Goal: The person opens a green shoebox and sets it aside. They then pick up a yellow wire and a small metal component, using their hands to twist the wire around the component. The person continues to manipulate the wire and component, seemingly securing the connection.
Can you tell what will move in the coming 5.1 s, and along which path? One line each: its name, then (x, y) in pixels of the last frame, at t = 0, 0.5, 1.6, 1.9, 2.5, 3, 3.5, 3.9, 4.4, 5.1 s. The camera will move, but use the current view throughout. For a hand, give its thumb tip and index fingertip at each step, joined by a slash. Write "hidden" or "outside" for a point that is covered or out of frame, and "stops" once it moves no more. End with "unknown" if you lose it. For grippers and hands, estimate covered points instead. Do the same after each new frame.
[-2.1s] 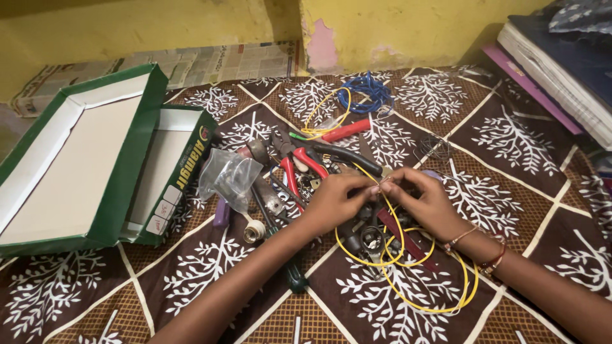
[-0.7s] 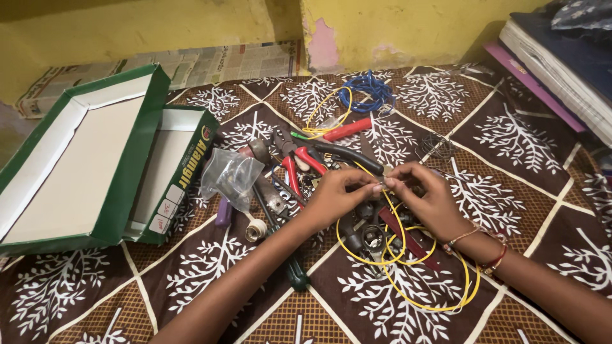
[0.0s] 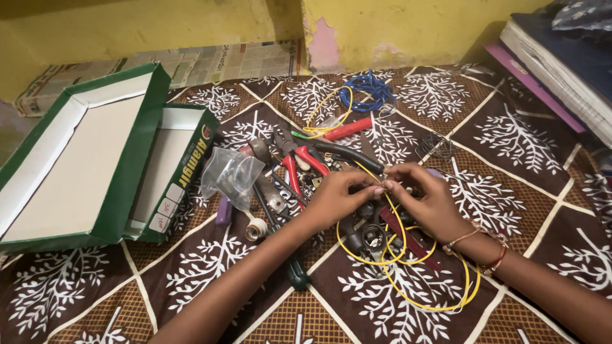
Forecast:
left hand: (380, 192)/(378, 188) (379, 189)/(379, 186) (376, 187)/(376, 181) (374, 182)/(378, 183) stops
right hand: (391, 188)/(387, 174) (390, 187)/(384, 162) (398, 181)/(391, 167) (401, 180)/(396, 167) (400, 183)/(395, 168) (398, 179)/(395, 166) (396, 182)/(394, 160) (398, 182)/(394, 164) (398, 181)/(393, 157) (443, 150)/(434, 137)

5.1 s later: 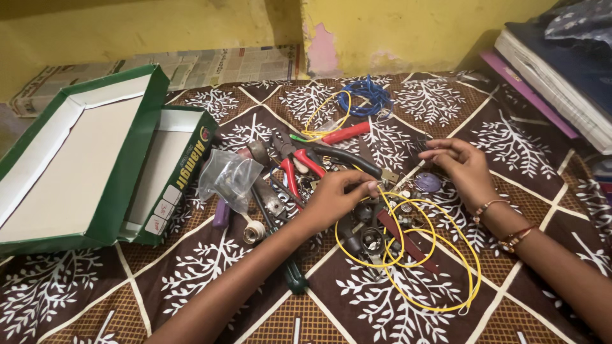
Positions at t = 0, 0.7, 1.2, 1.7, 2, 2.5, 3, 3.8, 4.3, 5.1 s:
small metal component: (379, 183) (384, 190) (388, 190) (382, 187) stops
left hand: (373, 185)/(376, 186) (378, 194)/(380, 189) (377, 198)/(385, 180) (374, 192)/(379, 184) stops
right hand: (439, 154)/(431, 142) (390, 196)/(393, 191) (407, 181)/(408, 179) (388, 195)/(387, 177) (391, 192)/(389, 182) (389, 192)/(390, 184) (390, 191)/(380, 185) (391, 192)/(383, 185) (393, 192)/(385, 183) (397, 190)/(387, 178)

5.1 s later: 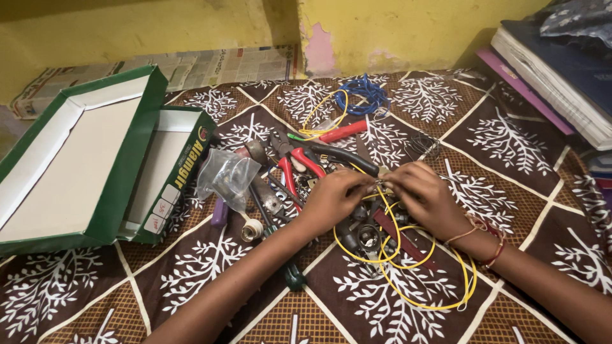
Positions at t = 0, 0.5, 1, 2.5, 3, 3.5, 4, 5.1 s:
left hand: (371, 190)/(373, 182) (370, 187)/(373, 181) (375, 187)/(374, 180) (375, 198)/(376, 173) (372, 193)/(370, 161) (372, 196)/(372, 167) (372, 194)/(376, 166) (372, 192)/(376, 183)
right hand: (395, 189)/(385, 177) (392, 190)/(382, 178) (393, 189)/(382, 175) (391, 197)/(391, 189) (416, 160)/(419, 160) (419, 157)/(418, 158) (379, 204)/(378, 194) (388, 194)/(383, 183)

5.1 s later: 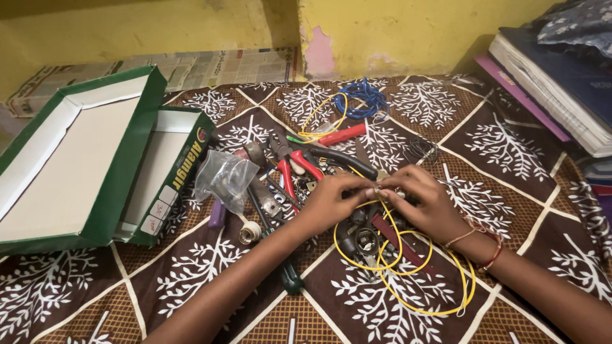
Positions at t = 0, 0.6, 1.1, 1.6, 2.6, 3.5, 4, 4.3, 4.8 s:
right hand: (387, 197)/(382, 186) (387, 197)/(382, 188) (388, 192)/(381, 175) (389, 195)/(388, 187) (388, 201)/(386, 190) (377, 207)/(380, 193) (380, 199)/(381, 189) stops

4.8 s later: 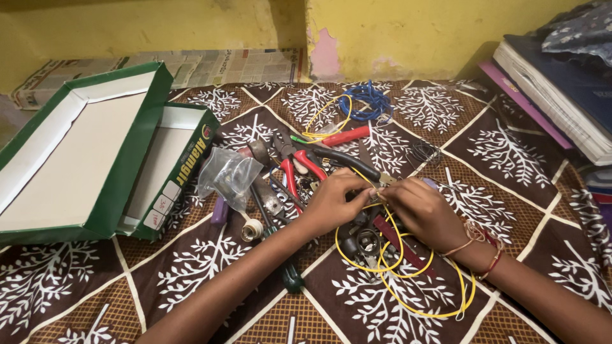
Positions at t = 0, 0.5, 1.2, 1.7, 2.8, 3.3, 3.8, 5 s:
left hand: (372, 193)/(371, 189) (375, 193)/(370, 192) (374, 194)/(369, 191) (374, 192)/(371, 190) (372, 190)/(372, 188) (369, 183)/(369, 187) (375, 191)/(373, 193) (378, 206)/(379, 192)
right hand: (387, 205)/(385, 194) (385, 201)/(387, 197) (387, 202)/(386, 193) (388, 198)/(390, 193) (382, 204)/(388, 197) (388, 196)/(387, 184) (390, 197)/(388, 189) (392, 195)/(386, 182)

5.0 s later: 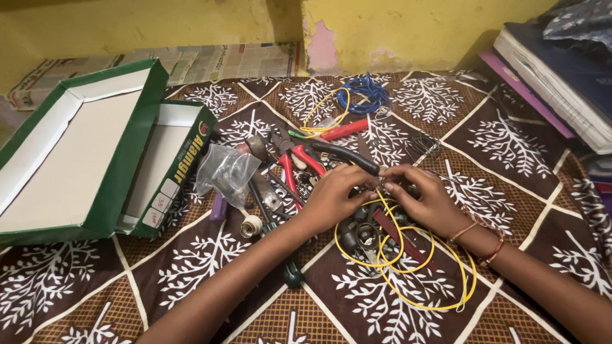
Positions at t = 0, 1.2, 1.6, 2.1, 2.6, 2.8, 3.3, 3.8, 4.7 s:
right hand: (389, 187)/(382, 174) (394, 193)/(378, 181) (387, 192)/(381, 182) (388, 188)/(389, 183) (398, 183)/(397, 175) (393, 188)/(386, 173) (395, 176)/(389, 166) (426, 150)/(419, 147) (399, 182)/(395, 175)

